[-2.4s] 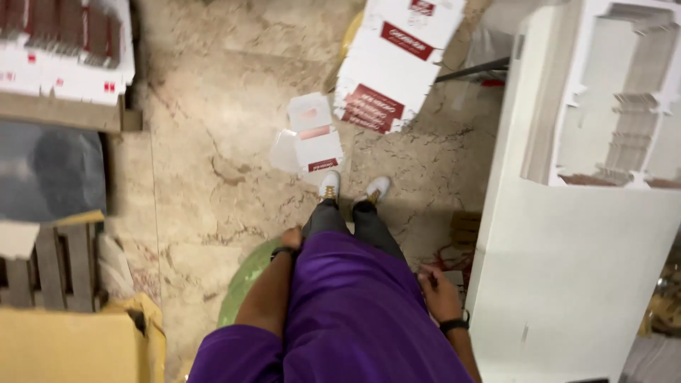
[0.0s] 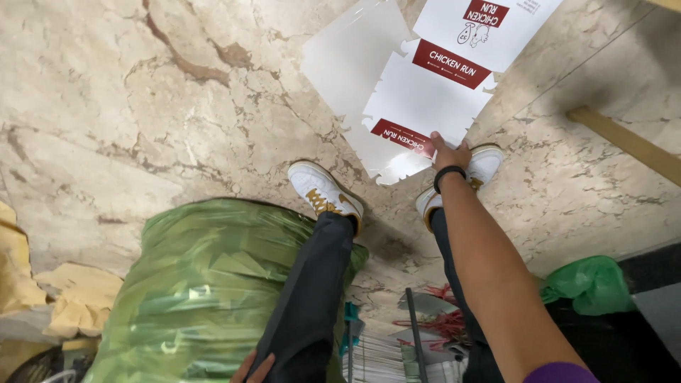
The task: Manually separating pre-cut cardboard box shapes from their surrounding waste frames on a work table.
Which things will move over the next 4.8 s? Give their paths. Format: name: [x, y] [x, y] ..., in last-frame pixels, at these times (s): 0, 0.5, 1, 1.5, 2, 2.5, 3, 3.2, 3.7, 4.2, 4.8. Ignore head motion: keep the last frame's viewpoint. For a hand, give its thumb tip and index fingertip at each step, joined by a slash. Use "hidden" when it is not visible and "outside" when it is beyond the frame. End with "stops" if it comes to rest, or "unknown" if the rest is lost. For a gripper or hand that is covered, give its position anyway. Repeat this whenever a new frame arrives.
white and red flat box blank: [452, 66] [402, 238] outside hidden hidden hidden hidden hidden hidden hidden hidden
white and red flat box blank: [356, 85] [292, 195] [273, 224] outside outside outside outside outside outside outside hidden
left hand: [265, 378]/[273, 356] outside/[341, 364] outside outside unknown
right hand: [434, 131]/[466, 143] [435, 310]/[457, 257] unknown

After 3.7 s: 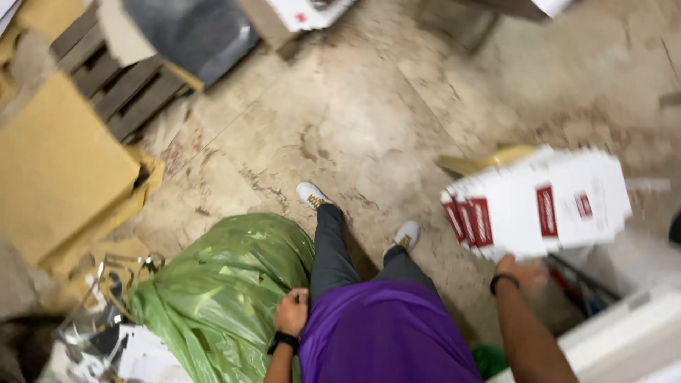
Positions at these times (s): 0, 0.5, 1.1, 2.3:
left hand: [303, 292]/[305, 294] [225, 225]/[229, 230] [178, 87]/[185, 95] outside
right hand: [511, 257]/[535, 261] [351, 160]/[361, 156] [326, 73]/[323, 79] outside

